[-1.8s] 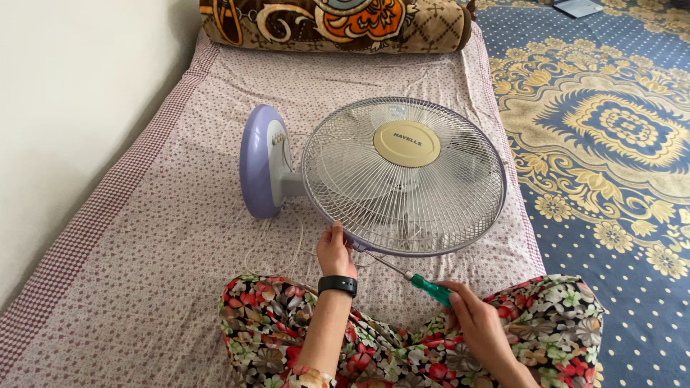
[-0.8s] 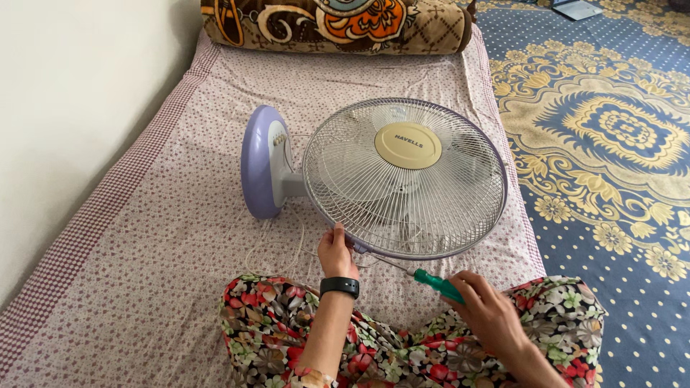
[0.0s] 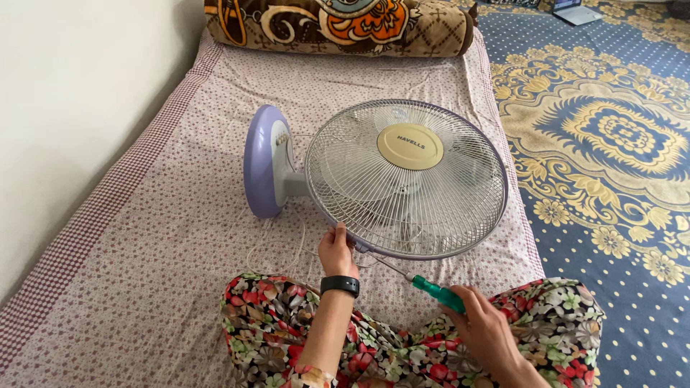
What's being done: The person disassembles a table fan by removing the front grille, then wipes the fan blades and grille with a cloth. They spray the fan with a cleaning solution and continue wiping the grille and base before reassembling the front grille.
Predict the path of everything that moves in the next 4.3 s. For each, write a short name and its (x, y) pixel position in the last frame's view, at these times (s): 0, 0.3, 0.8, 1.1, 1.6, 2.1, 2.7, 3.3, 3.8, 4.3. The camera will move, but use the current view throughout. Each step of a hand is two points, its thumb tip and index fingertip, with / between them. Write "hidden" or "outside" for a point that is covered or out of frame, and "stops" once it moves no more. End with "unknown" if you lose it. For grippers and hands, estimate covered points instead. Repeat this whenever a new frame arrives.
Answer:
right hand: (444, 308)/(450, 290) (456, 284)/(446, 311) (447, 302)/(452, 289) (457, 284)/(449, 294) (442, 302)/(447, 289) (455, 278)/(442, 293) (461, 274)/(452, 295) (447, 298)/(449, 283) (452, 299)/(432, 318) (443, 304)/(450, 284)

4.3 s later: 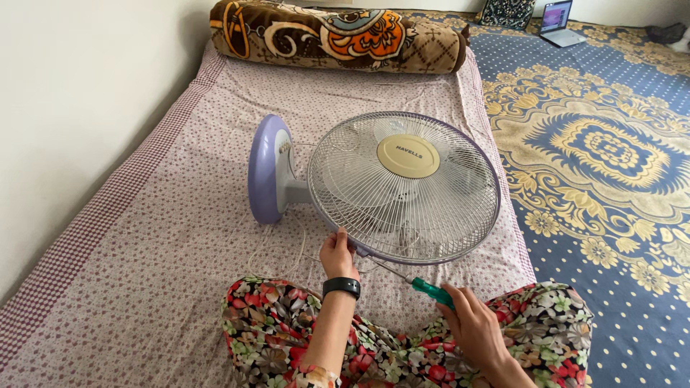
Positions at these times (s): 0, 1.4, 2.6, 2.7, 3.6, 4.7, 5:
green-handled screwdriver: (422, 286) (408, 301) (420, 288) (420, 286) (431, 283) stops
Havells front wire grille: (408, 167) (407, 166) (407, 167) (408, 167) (407, 167) (397, 184) (399, 184)
purple plastic grille rim ring: (404, 262) (403, 261) (402, 261) (404, 262) (402, 260) (385, 284) (387, 283)
left hand: (341, 228)/(345, 240) (340, 226)/(344, 239) (340, 227)/(344, 236) (341, 227)/(344, 239) (340, 229)/(346, 239) (294, 195)/(291, 195) (305, 166)/(306, 164)
right hand: (440, 306)/(446, 287) (436, 309)/(425, 331) (433, 309)/(437, 300) (437, 304)/(442, 299) (451, 276)/(455, 281) (488, 229)/(475, 225) (492, 233)/(476, 229)

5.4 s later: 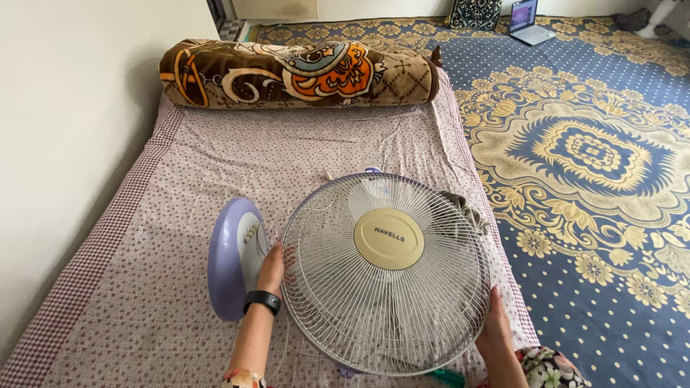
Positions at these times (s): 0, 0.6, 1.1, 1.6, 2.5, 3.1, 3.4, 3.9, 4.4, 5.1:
purple and white table fan body: (340, 264) (340, 266) (335, 262) (327, 205) (337, 178) (342, 181) (326, 175) (332, 181) stops
Havells front wire grille: (388, 247) (389, 250) (386, 240) (361, 168) (348, 220) (350, 224) (336, 217) (335, 214) (334, 214) (335, 205)
purple plastic grille rim ring: (386, 374) (383, 176) (378, 160) (404, 285) (340, 74) (345, 79) (324, 72) (335, 71) (341, 76) (333, 70)
left hand: (278, 243)/(278, 242) (279, 240)/(281, 244) (273, 249)/(275, 246) (279, 233)/(294, 221) (349, 259)/(353, 255) (345, 266)/(342, 257) (303, 257)/(295, 251) (307, 100)/(311, 78) (301, 98)/(307, 91) (305, 78)/(306, 64)
right hand: (496, 292)/(477, 286) (502, 280)/(473, 274) (489, 255)/(475, 248) (489, 100)/(470, 85) (370, 96)/(343, 65) (372, 107)/(353, 64) (372, 106)/(353, 66) (369, 109)/(354, 70) (360, 111)/(350, 74) (355, 68)/(343, 68)

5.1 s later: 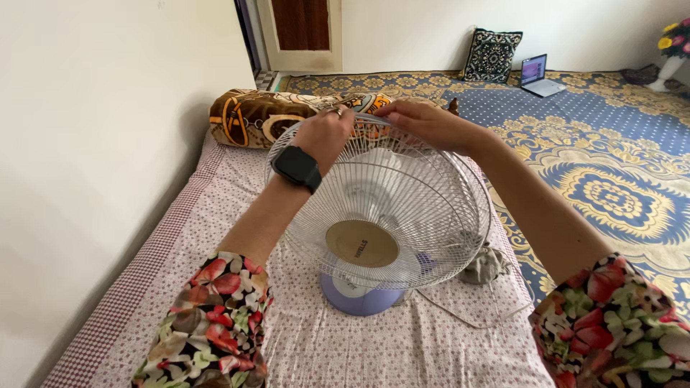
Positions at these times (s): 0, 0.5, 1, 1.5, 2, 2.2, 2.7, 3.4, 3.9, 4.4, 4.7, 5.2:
Havells front wire grille: (363, 235) (343, 231) (343, 233) (335, 227) (340, 226) (347, 227) (355, 236) (344, 344) stops
purple plastic grille rim ring: (369, 117) (372, 117) (374, 118) (373, 120) (374, 118) (383, 119) (379, 118) (392, 129) (405, 136) (406, 155) (407, 190) (497, 336)
left hand: (344, 123)/(345, 112) (336, 122)/(338, 109) (340, 120)/(339, 112) (340, 111)/(340, 106) (338, 112)/(345, 106) (338, 112)/(344, 104) (349, 115)/(352, 101) (345, 123)/(349, 110) (334, 121)/(338, 111) (329, 116)/(332, 113) (328, 144)/(328, 137) outside/(330, 349)
right hand: (389, 117)/(377, 116) (388, 141)/(383, 116) (388, 140)/(386, 122) (390, 137)/(385, 119) (392, 134)/(385, 118) (410, 135)/(408, 120) (402, 132)/(394, 116) (423, 156)/(413, 155) outside (449, 259)/(470, 233) (477, 284)/(477, 274) (661, 365)/(658, 357)

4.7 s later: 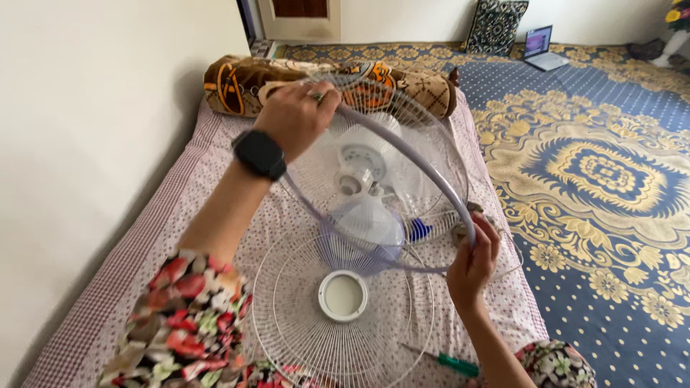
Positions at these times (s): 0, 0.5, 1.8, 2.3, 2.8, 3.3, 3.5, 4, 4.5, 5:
purple and white table fan body: (363, 181) (363, 181) (363, 181) (363, 181) (372, 174) (367, 170) stops
Havells front wire grille: (343, 295) (343, 295) (319, 243) (349, 212) (354, 198) (354, 191) stops
purple plastic grille rim ring: (404, 149) (485, 292) (458, 320) (419, 193) (407, 218) (427, 216) (433, 231) (488, 253) (488, 197) (491, 214)
left hand: (329, 103)/(329, 96) (350, 351)/(329, 301) (299, 169)/(305, 167) (337, 111)/(345, 105) (352, 76)/(355, 73) (336, 93)/(338, 74) (335, 90)/(337, 74) (339, 79)/(346, 74) (358, 73)/(356, 72) (276, 105)/(281, 90)
right hand: (467, 238)/(468, 228) (629, 311)/(628, 304) (554, 349)/(576, 348) (487, 175)/(500, 142) (419, 101)/(413, 109) (417, 99)/(418, 98) (414, 101)/(419, 93) (420, 96)/(421, 92) stops

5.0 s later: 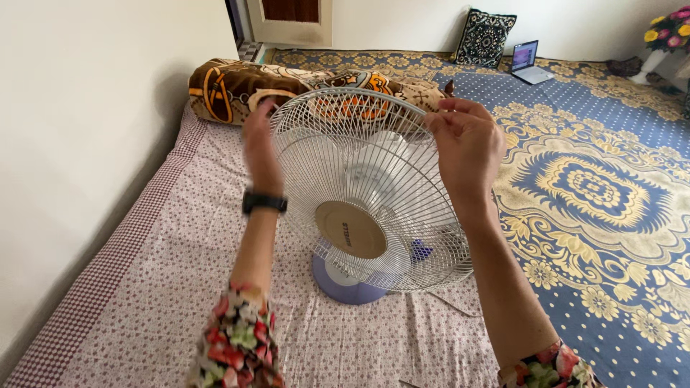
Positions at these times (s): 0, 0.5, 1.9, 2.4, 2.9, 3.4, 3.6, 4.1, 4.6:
purple and white table fan body: (370, 196) (361, 191) (370, 199) (298, 242) (290, 274) (287, 271) (289, 267) (294, 267) (298, 264)
Havells front wire grille: (353, 222) (346, 223) (342, 219) (330, 196) (341, 247) (337, 241) (340, 237) (344, 236) (346, 233)
purple plastic grille rim ring: (513, 260) (520, 285) (506, 275) (511, 364) (507, 308) (499, 305) (506, 305) (507, 298) (508, 296)
left hand: (263, 121)/(269, 103) (307, 256)/(321, 241) (304, 245)/(317, 233) (220, 200)/(239, 214) (248, 217)/(248, 242) (247, 224)/(238, 238) (238, 226)/(241, 235) (238, 244)/(250, 241) (240, 240)/(245, 239)
right hand: (431, 119)/(437, 113) (422, 111)/(428, 105) (428, 103)/(419, 95) (452, 186)/(446, 198) (434, 262)/(420, 260) (431, 244)/(416, 244) (428, 243)/(411, 245) (431, 247)/(418, 247) (433, 243)/(419, 245)

